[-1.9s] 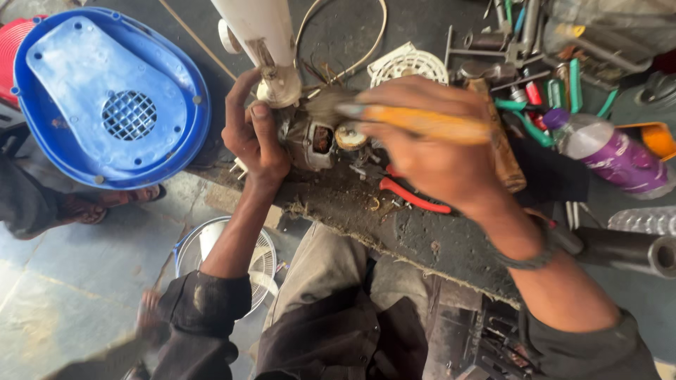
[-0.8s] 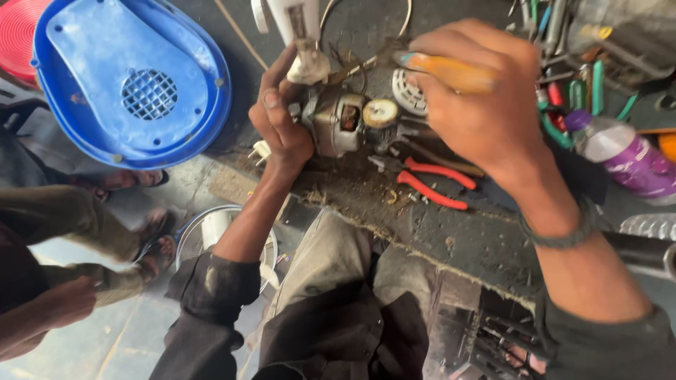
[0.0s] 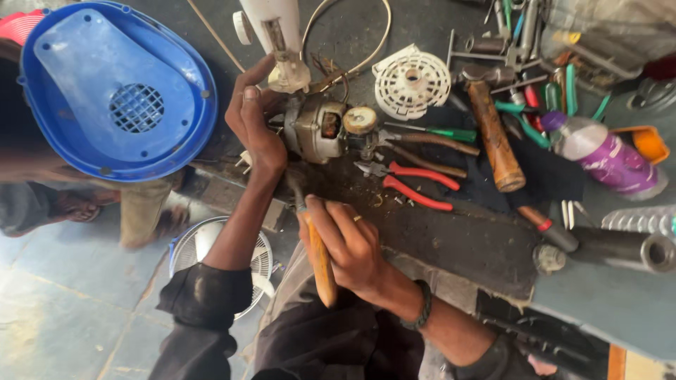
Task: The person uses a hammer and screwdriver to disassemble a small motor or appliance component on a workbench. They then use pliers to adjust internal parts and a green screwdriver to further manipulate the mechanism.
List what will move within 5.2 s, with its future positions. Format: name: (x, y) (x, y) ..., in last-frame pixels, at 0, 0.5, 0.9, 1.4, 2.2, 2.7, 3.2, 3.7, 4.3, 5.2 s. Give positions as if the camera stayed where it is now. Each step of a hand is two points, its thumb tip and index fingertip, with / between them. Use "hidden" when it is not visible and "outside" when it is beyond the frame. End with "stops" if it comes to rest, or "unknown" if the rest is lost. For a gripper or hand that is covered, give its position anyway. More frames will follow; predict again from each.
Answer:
wooden-handled paintbrush: (314, 241) (332, 197) (376, 204) (400, 163) (425, 177) (497, 183) (468, 175) (469, 165) (425, 162) (439, 155)
fan motor with white plastic stand: (289, 76) (295, 70) (294, 69) (299, 71) (308, 62) (314, 67) (308, 70) (306, 69) (301, 68) (299, 69)
left hand: (246, 85)/(267, 55) (257, 78)/(273, 60) (311, 79)/(280, 59) (295, 78)/(283, 62) (333, 82)/(293, 55) (341, 83)/(295, 54) (337, 88)/(286, 57) (321, 81)/(287, 47) (314, 85)/(281, 46) (317, 98)/(278, 55)
right hand: (304, 209)/(311, 180) (310, 197)/(308, 195) (353, 184)/(364, 180) (376, 128)/(382, 108) (404, 169)/(421, 152) (463, 160)/(472, 142) (438, 171)/(442, 162) (433, 162)/(433, 158) (399, 170)/(406, 150) (404, 142)/(411, 132)

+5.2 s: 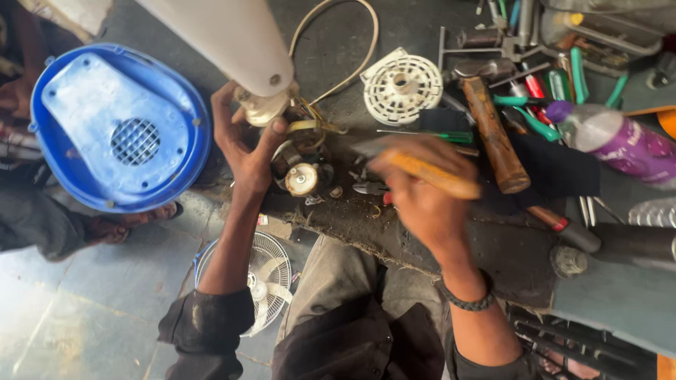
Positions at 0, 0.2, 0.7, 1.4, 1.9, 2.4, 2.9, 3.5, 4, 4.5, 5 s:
wooden-handled paintbrush: (414, 167) (424, 195) (412, 159) (382, 103) (329, 147) (339, 129) (346, 134) (329, 96) (403, 113) (392, 114) (430, 101)
left hand: (284, 121)/(244, 81) (286, 120)/(249, 84) (263, 113)/(237, 79) (239, 108)/(249, 82) (219, 114)/(242, 80) (220, 116)/(242, 85) (231, 115)/(251, 83) (234, 114)/(251, 82) (243, 113)/(254, 86) stops
right hand: (375, 157)/(382, 146) (381, 163)/(384, 159) (379, 170)/(386, 149) (347, 97)/(344, 84) (312, 132)/(304, 114) (338, 127)/(328, 110) (323, 118)/(317, 101) (327, 101)/(312, 101) (357, 128)/(361, 119) (361, 142)/(372, 123) (373, 120)/(380, 105)

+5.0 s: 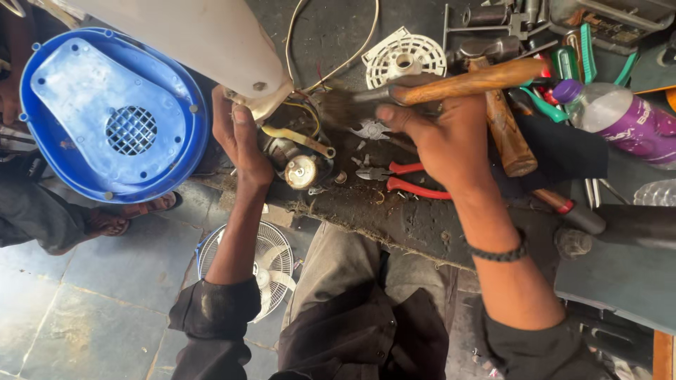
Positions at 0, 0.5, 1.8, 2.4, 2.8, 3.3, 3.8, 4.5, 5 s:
wooden-handled paintbrush: (433, 90) (383, 82) (419, 119) (443, 94) (328, 169) (465, 152) (368, 247) (366, 247) (278, 257)
fan motor with white plastic stand: (254, 89) (243, 83) (246, 95) (250, 89) (248, 87) (258, 83) (261, 73) stops
left hand: (240, 109)/(245, 80) (236, 109)/(243, 83) (230, 114)/(240, 88) (231, 112)/(242, 84) (207, 115)/(237, 74) (226, 104)/(249, 78) (255, 89)/(253, 70) stops
right hand: (374, 111)/(380, 95) (350, 116)/(355, 99) (378, 135)/(388, 119) (392, 107)/(394, 96) (324, 158)/(311, 152) (411, 132)/(400, 133) (383, 208)/(364, 180) (342, 228)/(346, 202) (297, 220)/(288, 206)

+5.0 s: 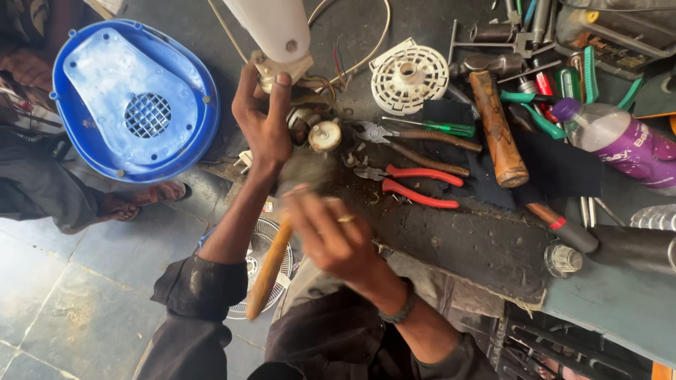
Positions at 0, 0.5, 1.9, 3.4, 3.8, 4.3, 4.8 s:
wooden-handled paintbrush: (283, 234) (441, 110) (391, 143) (395, 80) (255, 94) (232, 50) (327, 102)
fan motor with white plastic stand: (285, 61) (289, 64) (297, 57) (298, 54) (298, 34) (288, 8) (302, 41)
left hand: (282, 74)/(277, 55) (259, 83)/(275, 59) (239, 90)/(277, 59) (245, 89)/(278, 56) (246, 84)/(286, 82) (252, 87)/(283, 71) (249, 92)/(291, 76)
right hand: (305, 202)/(298, 186) (387, 113)/(392, 100) (381, 124)/(374, 109) (367, 88)/(371, 72) (255, 76)/(235, 61) (224, 71)/(212, 41) (300, 110)/(279, 85)

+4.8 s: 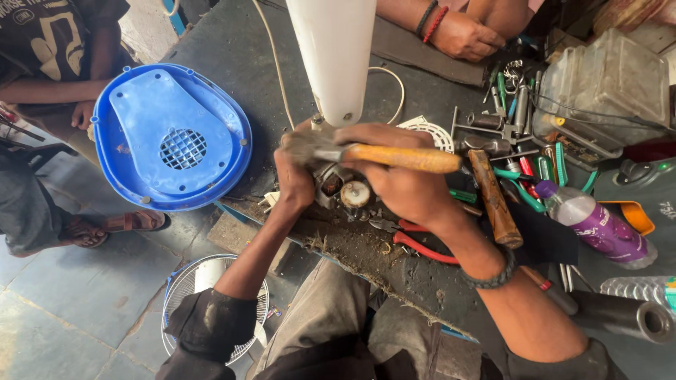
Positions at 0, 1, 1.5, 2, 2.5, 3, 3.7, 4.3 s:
wooden-handled paintbrush: (375, 155) (419, 160) (425, 154) (403, 170) (445, 184) (503, 168) (483, 189) (444, 182)
fan motor with white plastic stand: (339, 108) (324, 98) (331, 106) (331, 107) (333, 111) (331, 118) (340, 120) (345, 124)
left hand: (296, 139)/(320, 131) (285, 138)/(312, 117) (288, 139)/(314, 119) (293, 140)/(313, 120) (298, 142)/(314, 120) (321, 134)/(317, 124) (369, 138)/(339, 100) (363, 148)/(346, 114)
right hand: (351, 158)/(343, 139) (414, 152)/(403, 136) (402, 157)/(397, 142) (396, 173)/(397, 160) (426, 177)/(432, 169) (473, 177)/(480, 178) (452, 200)/(457, 189) (422, 178)/(428, 171)

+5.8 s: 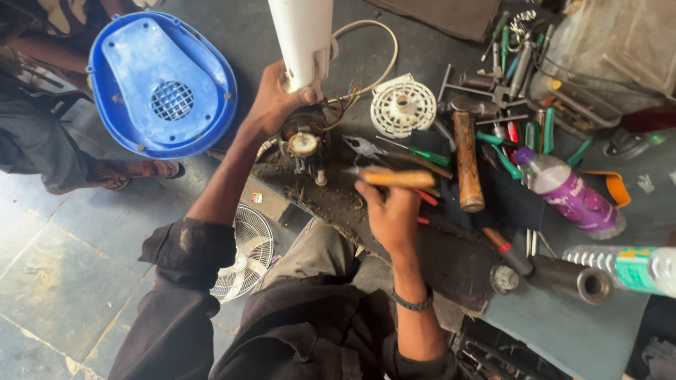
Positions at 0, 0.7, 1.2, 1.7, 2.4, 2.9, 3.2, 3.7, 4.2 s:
wooden-handled paintbrush: (380, 177) (380, 159) (416, 162) (416, 192) (291, 212) (297, 215) (313, 208) (450, 200) (453, 199)
fan motor with white plastic stand: (304, 78) (320, 75) (324, 76) (325, 76) (333, 66) (334, 66) (334, 66) (327, 64) (324, 84)
left hand: (314, 96)/(314, 73) (332, 104)/(325, 70) (335, 103)/(324, 68) (339, 102)/(325, 69) (346, 91)/(328, 75) (347, 87)/(328, 76) (348, 88)/(329, 75) (342, 72)/(329, 86) (336, 103)/(315, 116)
right hand: (363, 170)/(369, 161) (370, 157)/(375, 150) (386, 159)/(390, 150) (388, 177)/(398, 164) (296, 207)/(298, 182) (300, 201)/(298, 191) (301, 193)/(301, 188) (422, 196)/(424, 193) (423, 191)/(426, 188)

